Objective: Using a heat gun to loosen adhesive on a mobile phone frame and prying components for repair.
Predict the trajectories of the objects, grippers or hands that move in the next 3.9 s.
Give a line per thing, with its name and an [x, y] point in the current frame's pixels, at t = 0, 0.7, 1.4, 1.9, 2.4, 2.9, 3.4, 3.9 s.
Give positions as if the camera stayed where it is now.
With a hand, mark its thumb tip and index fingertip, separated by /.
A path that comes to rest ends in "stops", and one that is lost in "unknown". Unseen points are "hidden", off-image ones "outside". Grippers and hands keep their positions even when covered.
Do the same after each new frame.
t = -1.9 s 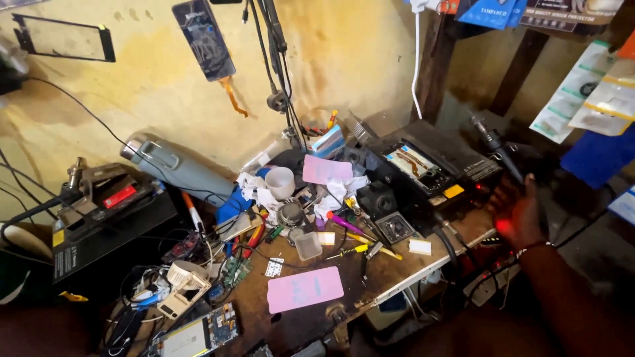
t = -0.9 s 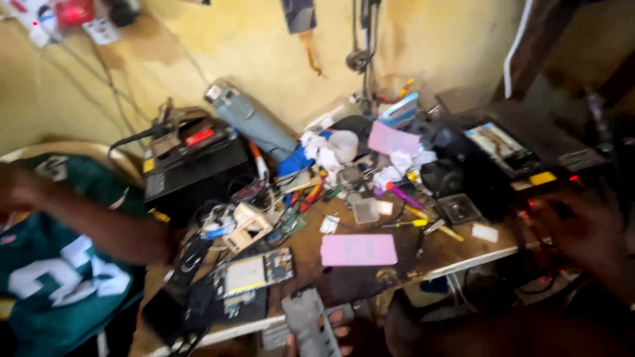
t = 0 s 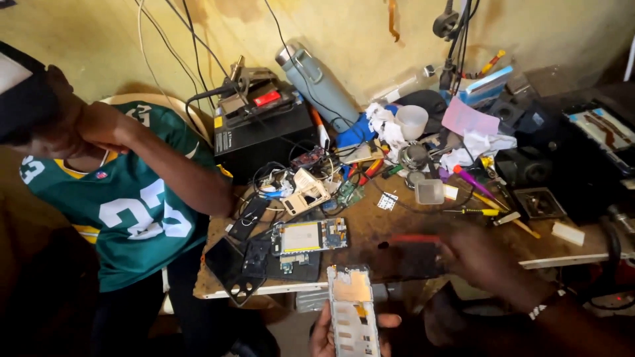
red card with pink back: [417, 240] [444, 303] [452, 289] [432, 315] [421, 340] [418, 339] stops
smartphone frame with black screen: [353, 313] [372, 309] [394, 313] [348, 301] [335, 311] stops
left hand: [326, 307]/[368, 291] [357, 299]/[383, 293] [372, 326]/[400, 284] [329, 303]/[324, 271] [312, 298]/[342, 288] [310, 299]/[326, 284] [310, 299]/[328, 285] [310, 299]/[317, 280]
right hand: [439, 249]/[426, 235] [418, 274]/[414, 280] [420, 292]/[413, 275] [400, 301]/[397, 283] [408, 331]/[397, 325] [402, 330]/[396, 326] [402, 329]/[395, 324] [400, 326]/[387, 325]

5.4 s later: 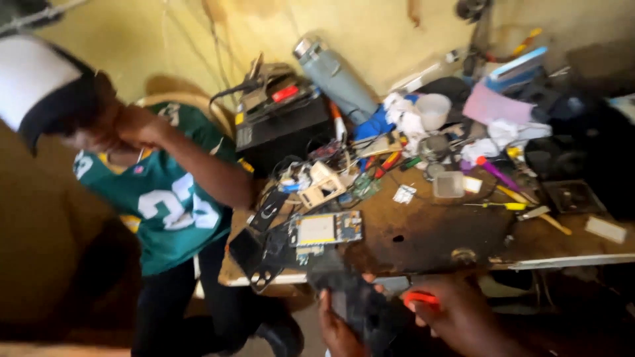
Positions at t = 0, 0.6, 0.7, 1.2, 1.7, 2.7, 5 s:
red card with pink back: [422, 300] [425, 294] [423, 296] [424, 297] [422, 300] [418, 332] [515, 304]
smartphone frame with black screen: [349, 300] [362, 284] [361, 286] [362, 289] [362, 292] [349, 287] [419, 307]
left hand: [324, 292]/[368, 278] [327, 284]/[358, 260] [328, 283]/[358, 261] [331, 287]/[362, 265] [336, 288]/[365, 267] [320, 279]/[334, 250] [363, 305]/[379, 290]
right hand: [414, 305]/[411, 310] [419, 301]/[416, 307] [417, 299]/[411, 303] [415, 299]/[410, 305] [409, 297]/[406, 301] [412, 317]/[420, 301] [463, 288]/[459, 286]

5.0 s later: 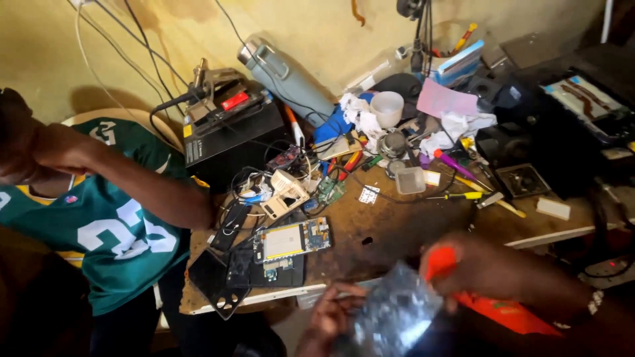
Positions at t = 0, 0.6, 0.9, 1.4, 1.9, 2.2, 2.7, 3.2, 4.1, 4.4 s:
red card with pink back: [481, 300] outside outside outside outside outside outside outside stops
smartphone frame with black screen: [392, 315] outside outside outside outside outside outside outside outside outside
left hand: [334, 324]/[350, 303] outside outside outside outside outside outside outside outside outside
right hand: [431, 290]/[428, 289] outside outside outside outside outside outside outside outside outside

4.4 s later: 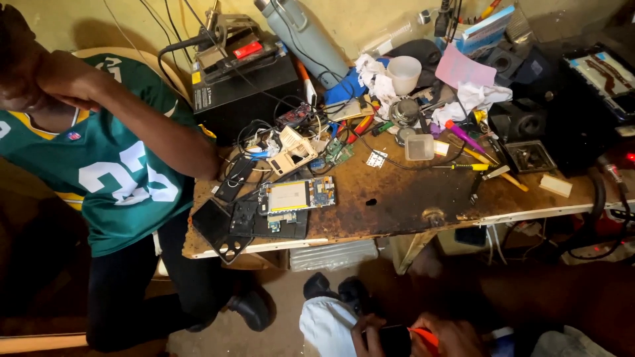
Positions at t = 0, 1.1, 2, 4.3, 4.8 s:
red card with pink back: [426, 340] [423, 342] [420, 354] [462, 184] [462, 184]
smartphone frame with black screen: [394, 341] [390, 345] hidden [361, 183] [361, 183]
left hand: [394, 323]/[389, 323] [389, 323]/[364, 318] [381, 351]/[385, 336] unknown
right hand: [412, 336]/[415, 341] [403, 345]/[412, 348] outside [488, 152]/[491, 156] [479, 180]/[470, 168]

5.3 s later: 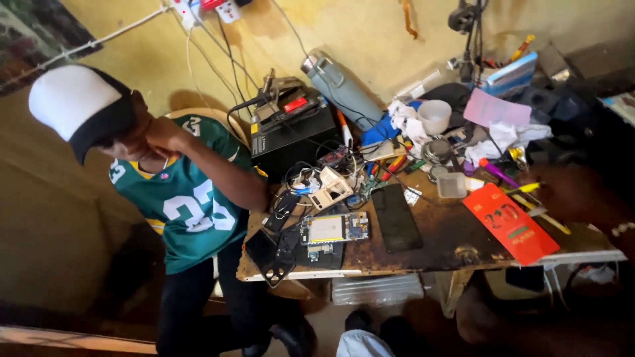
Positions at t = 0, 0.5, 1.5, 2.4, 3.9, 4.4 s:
yellow and black screwdriver: [522, 189] [505, 114] [291, 207] [371, 213] [477, 181] [485, 202]
blue keypad phone: hidden [236, 296] [265, 283] [307, 281] [401, 302] [396, 304]
right hand: [542, 191]/[524, 182] [515, 109]/[512, 109] [277, 210]/[278, 206] [364, 204]/[357, 208] [461, 204]/[462, 209] [477, 198]/[476, 201]

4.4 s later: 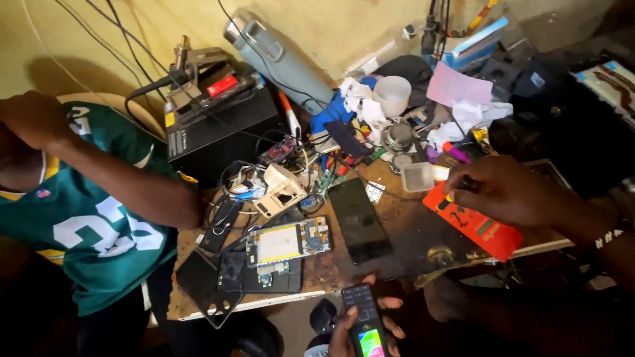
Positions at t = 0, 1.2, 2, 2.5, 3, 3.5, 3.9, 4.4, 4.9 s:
yellow and black screwdriver: [454, 194] [444, 199] [422, 266] [403, 277] [395, 283] [393, 287] [382, 317] [360, 311] [360, 313]
blue keypad phone: [365, 322] [369, 322] [376, 316] [368, 306] [371, 307] [367, 305] [356, 300] [354, 296] [353, 293]
left hand: [355, 306]/[372, 279] [367, 305]/[366, 276] [348, 320]/[362, 267] [372, 320]/[368, 272] [374, 316]/[372, 276] [368, 315]/[367, 273] [356, 306]/[360, 272] [359, 306]/[362, 276] [356, 307]/[355, 279]
right hand: [450, 196]/[448, 198] [453, 197]/[441, 191] [426, 266]/[415, 266] [404, 280]/[397, 279] [392, 288]/[386, 287] [392, 295]/[384, 289] [378, 329]/[369, 305] [370, 327]/[345, 297] [364, 334]/[342, 303]

